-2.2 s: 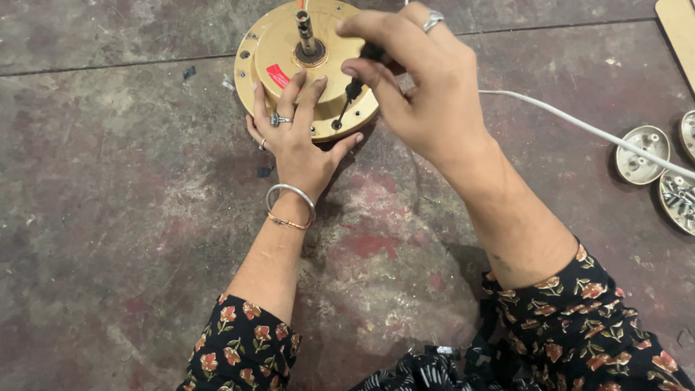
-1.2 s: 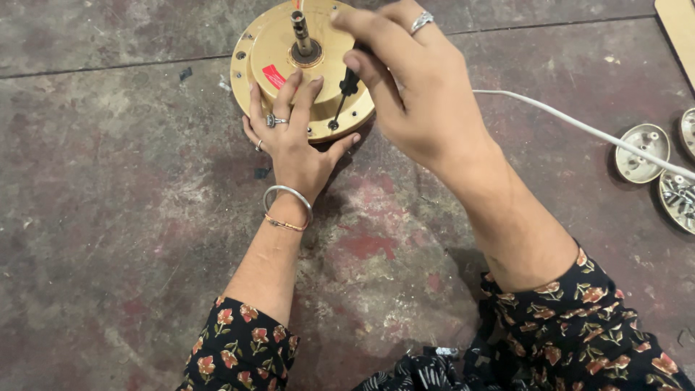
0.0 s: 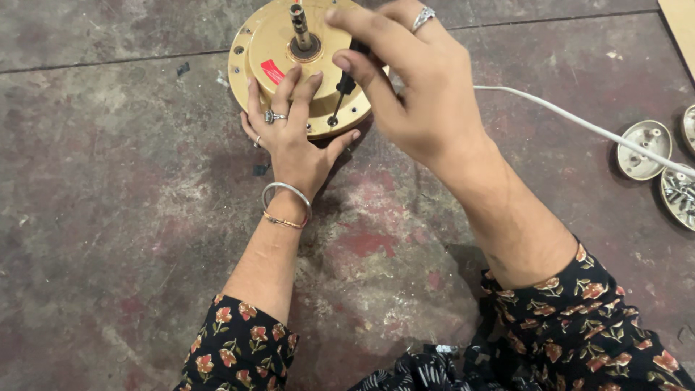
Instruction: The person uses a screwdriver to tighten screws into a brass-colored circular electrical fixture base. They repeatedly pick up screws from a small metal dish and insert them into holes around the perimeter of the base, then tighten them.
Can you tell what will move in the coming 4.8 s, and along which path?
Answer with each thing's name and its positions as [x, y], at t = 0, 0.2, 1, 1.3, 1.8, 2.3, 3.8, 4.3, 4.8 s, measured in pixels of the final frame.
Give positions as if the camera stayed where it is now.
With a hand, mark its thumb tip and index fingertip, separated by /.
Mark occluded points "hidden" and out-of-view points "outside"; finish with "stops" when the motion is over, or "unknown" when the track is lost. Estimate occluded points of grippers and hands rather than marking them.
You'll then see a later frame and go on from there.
left hand: [361, 138]/[318, 79] [360, 137]/[319, 79] [360, 138]/[317, 78] [358, 139]/[317, 78] [357, 138]/[316, 79] [358, 138]/[317, 79] [354, 115]/[278, 66] [367, 139]/[299, 77] [366, 139]/[300, 78]
right hand: [353, 57]/[342, 22] [361, 51]/[338, 16] [370, 46]/[350, 19] [367, 43]/[352, 9] [364, 46]/[345, 14] [362, 53]/[348, 22] [282, 108]/[236, 86] [356, 43]/[328, 7] [366, 29]/[351, 5]

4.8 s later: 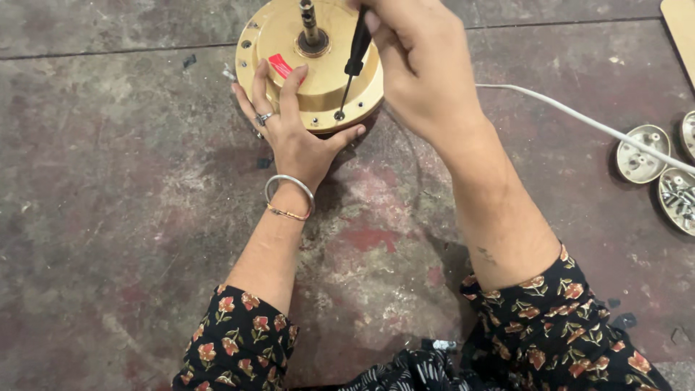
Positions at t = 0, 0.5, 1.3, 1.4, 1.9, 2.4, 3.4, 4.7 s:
black-handled screwdriver: [356, 59] [352, 71] [356, 69] [356, 66] [358, 65] [351, 67] [347, 65] [350, 72]
right hand: [368, 21]/outside [354, 27]/[349, 8] [358, 28]/[365, 20] [354, 29]/[367, 19] [359, 10]/[368, 13] [359, 20]/[362, 19] [353, 24]/[356, 22] [352, 25]/[363, 24]

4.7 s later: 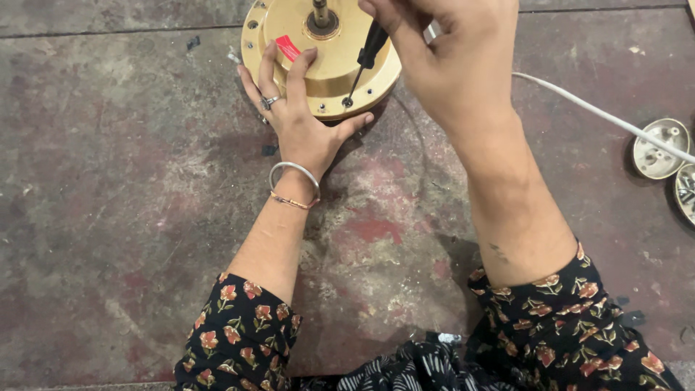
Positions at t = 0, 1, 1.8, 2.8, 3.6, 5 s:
black-handled screwdriver: [369, 52] [369, 49] [363, 53] [351, 60] [361, 53] [357, 53]
right hand: [374, 1]/[385, 0] [393, 5]/outside [370, 7]/[375, 7] [346, 23]/outside [365, 10]/outside [358, 11]/outside

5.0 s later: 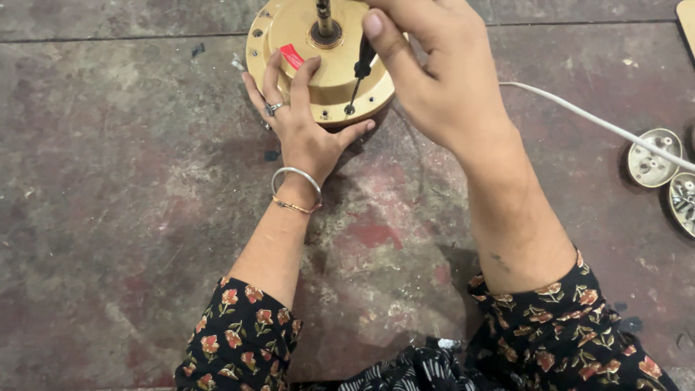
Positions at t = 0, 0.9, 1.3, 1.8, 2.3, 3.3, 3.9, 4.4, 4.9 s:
right hand: [366, 21]/[366, 3] [382, 19]/[381, 13] [379, 25]/[374, 10] [376, 36]/[362, 7] [372, 19]/[372, 3] [375, 17]/[382, 6] [373, 17]/outside [366, 19]/[371, 2] [376, 21]/outside

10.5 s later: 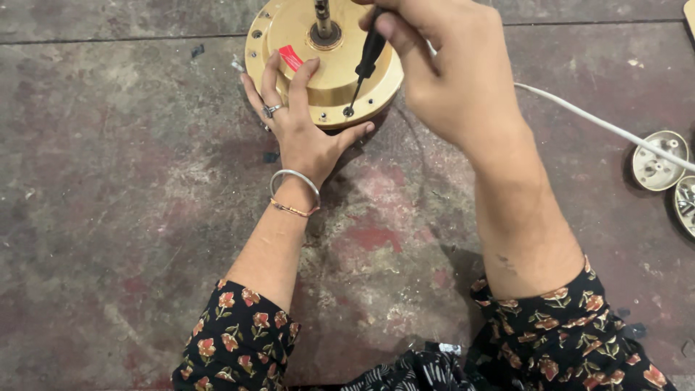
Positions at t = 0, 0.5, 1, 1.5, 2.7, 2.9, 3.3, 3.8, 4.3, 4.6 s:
black-handled screwdriver: [368, 59] [353, 64] [366, 60] [370, 60] [362, 63] [360, 69] [351, 79] [361, 71] [360, 66] [367, 63]
right hand: [391, 20]/[385, 6] [364, 19]/outside [365, 23]/outside [367, 26]/outside [367, 44]/outside [358, 45]/outside [345, 60]/[326, 17] [352, 62]/[338, 19] [353, 44]/outside [367, 40]/outside

